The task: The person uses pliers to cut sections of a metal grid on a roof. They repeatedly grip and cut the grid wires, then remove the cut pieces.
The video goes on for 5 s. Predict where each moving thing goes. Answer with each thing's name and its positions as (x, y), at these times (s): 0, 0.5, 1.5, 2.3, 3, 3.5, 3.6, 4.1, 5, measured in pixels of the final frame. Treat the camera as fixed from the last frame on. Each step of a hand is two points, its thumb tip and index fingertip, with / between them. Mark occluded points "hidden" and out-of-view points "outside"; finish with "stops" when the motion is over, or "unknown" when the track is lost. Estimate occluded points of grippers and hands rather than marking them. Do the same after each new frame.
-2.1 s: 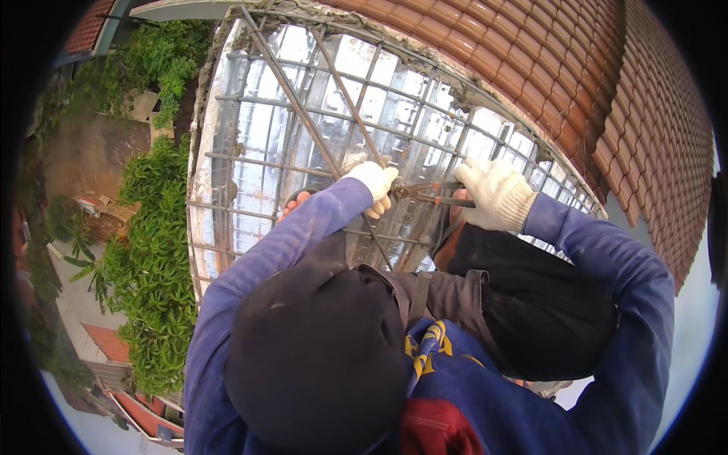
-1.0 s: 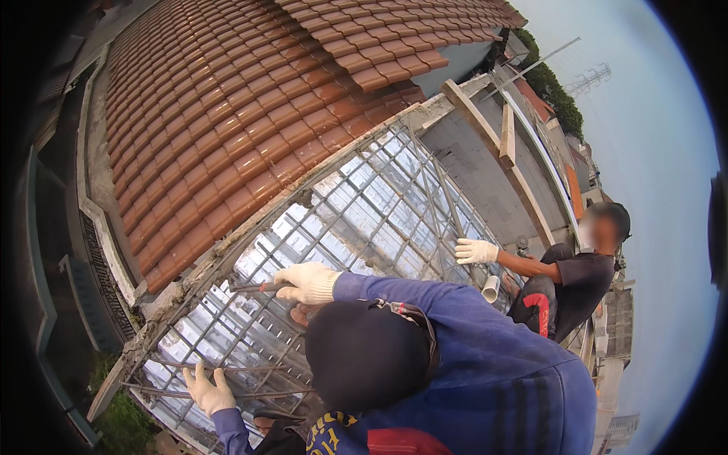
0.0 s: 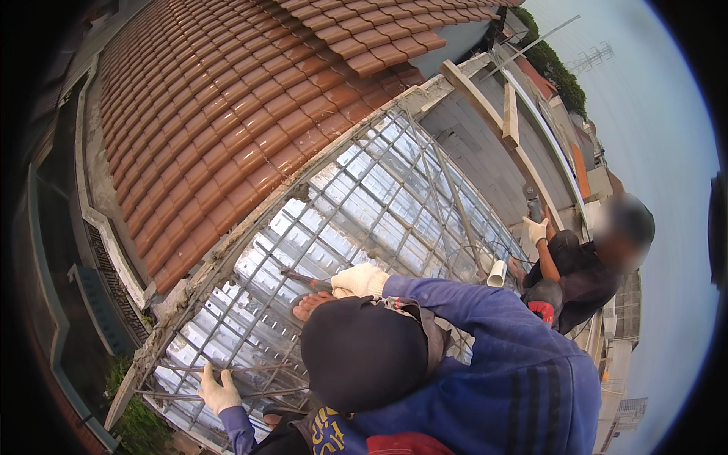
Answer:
left hand: (226, 374)/(208, 365) (223, 373)/(205, 366) (224, 373)/(206, 365) (224, 373)/(206, 365) (224, 373)/(206, 364) (223, 362)/(207, 352) (223, 359)/(207, 349) (227, 372)/(210, 364) (234, 361)/(229, 355)
right hand: (339, 294)/(339, 291) (341, 302)/(332, 293) (351, 293)/(343, 287) (342, 276)/(345, 289) (347, 291)/(344, 286) (342, 279)/(340, 276) (343, 275)/(341, 274) (364, 269)/(369, 259) (281, 295)/(272, 296)

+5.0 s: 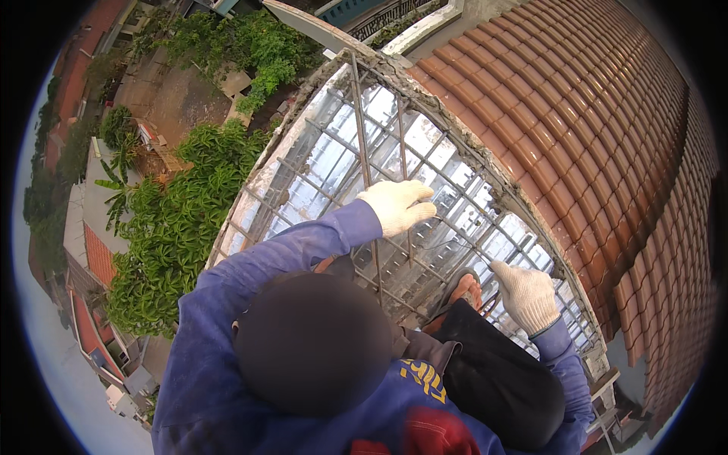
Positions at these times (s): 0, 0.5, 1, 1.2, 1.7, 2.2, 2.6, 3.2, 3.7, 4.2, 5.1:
left hand: (428, 212)/(424, 198) (385, 236)/(387, 233) (382, 227)/(382, 226) (391, 225)/(388, 222) (411, 229)/(414, 233) (395, 224)/(382, 183) (318, 225)/(294, 212) (298, 244)/(288, 239) (306, 256)/(304, 248) (293, 267)/(293, 255) (392, 190)/(387, 179)
right hand: (504, 279)/(502, 268) (453, 237)/(446, 204) (414, 192)/(414, 174) (414, 201)/(415, 209) (430, 195)/(427, 199) (453, 176)/(450, 178) (429, 120)/(428, 111) unknown

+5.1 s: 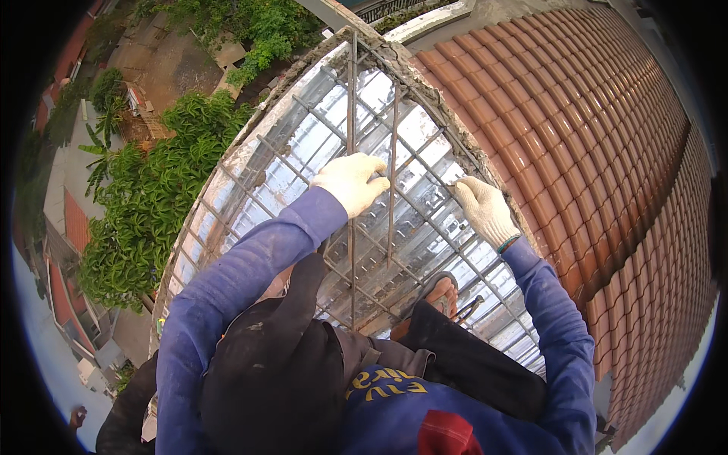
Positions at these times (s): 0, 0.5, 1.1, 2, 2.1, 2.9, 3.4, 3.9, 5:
short piece of thin tie wire: (448, 185) (415, 202) (390, 205) (409, 201) (411, 199) (426, 176) (429, 184) hidden hidden
left hand: (377, 183)/(373, 170) (387, 196)/(387, 186) (377, 193)/(378, 194) (388, 215)/(390, 214) (387, 214)/(390, 214) (385, 202)/(392, 196) (387, 202)/(399, 192) (364, 173)/(355, 136) (290, 168)/(269, 152)
right hand: (460, 188)/(459, 190) (437, 209)/(437, 203) (406, 215)/(409, 211) (432, 194)/(436, 190) (431, 190)/(434, 188) (451, 173)/(449, 173) (451, 181)/(451, 182) (501, 181)/(497, 181) (485, 126)/(482, 128)

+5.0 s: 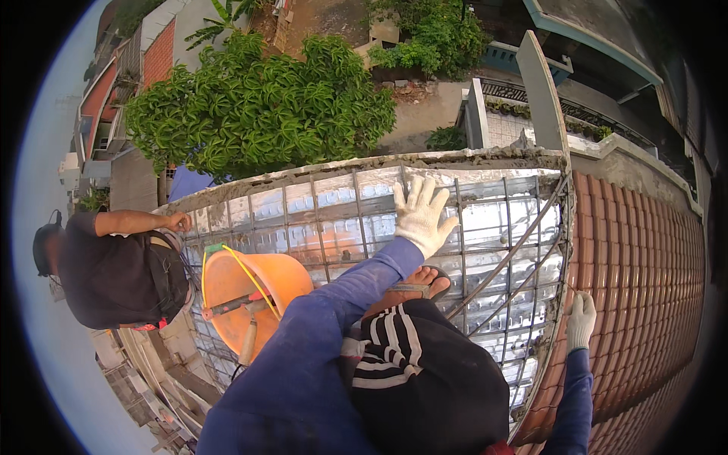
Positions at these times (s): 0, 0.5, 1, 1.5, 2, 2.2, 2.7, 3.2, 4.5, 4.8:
left hand: (454, 222)/(449, 195) (446, 227)/(445, 204) (445, 227)/(447, 206) (446, 228)/(447, 205) (442, 222)/(444, 201) (442, 222)/(443, 198) (476, 304)/(468, 274) (198, 359)/(197, 353) (235, 366)/(226, 363) (318, 354)/(309, 347)
right hand: (579, 295)/(575, 293) (560, 279)/(555, 279) (563, 272)/(563, 277) (564, 271)/(565, 276) (566, 267)/(563, 269) (559, 261)/(558, 264) (544, 215)/(546, 208) (535, 209)/(536, 201) (536, 200)/(534, 193) (535, 198)/(533, 190)

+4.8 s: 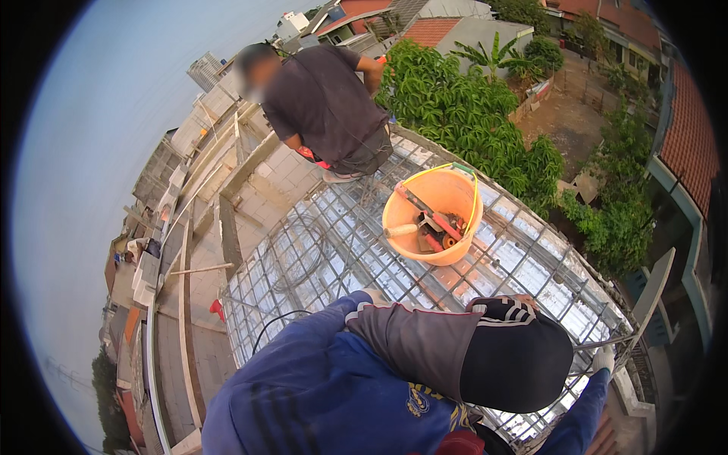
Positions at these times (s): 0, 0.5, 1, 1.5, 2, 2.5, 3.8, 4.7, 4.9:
left hand: (383, 304)/(380, 296) (407, 291)/(408, 283) (479, 312)/(488, 281) (485, 300)/(496, 281) (485, 314)/(490, 300) (487, 306)/(500, 291) (486, 305)/(497, 291) (488, 293)/(495, 285) (487, 289)/(496, 283)

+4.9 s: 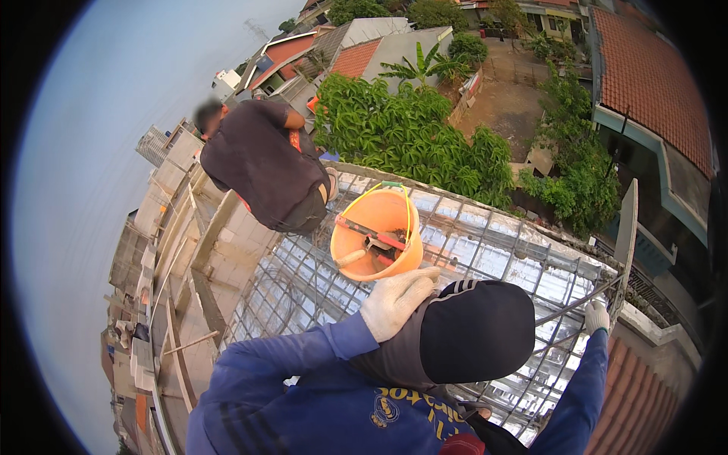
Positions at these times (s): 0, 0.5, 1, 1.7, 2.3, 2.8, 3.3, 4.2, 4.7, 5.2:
short piece of thin tie wire: hidden hidden hidden (607, 350) (589, 340) (575, 341) (577, 342) hidden hidden hidden
left hand: (426, 286)/(439, 278) (426, 287)/(437, 276) (420, 250)/(429, 239) (573, 307)/(569, 300) (569, 328)/(574, 321) (568, 329)/(569, 326) (575, 334)/(571, 333) (579, 357)/(585, 351) (562, 360)/(566, 359) (583, 336)/(579, 337)
right hand: (590, 304)/(591, 306) (592, 304)/(591, 306) (587, 306)/(586, 307) (611, 353)/(612, 355) (592, 348)/(592, 349) (582, 344)/(581, 346) (580, 343)/(577, 347) (592, 342)/(580, 352) (587, 349)/(582, 355) (581, 346)/(585, 352)

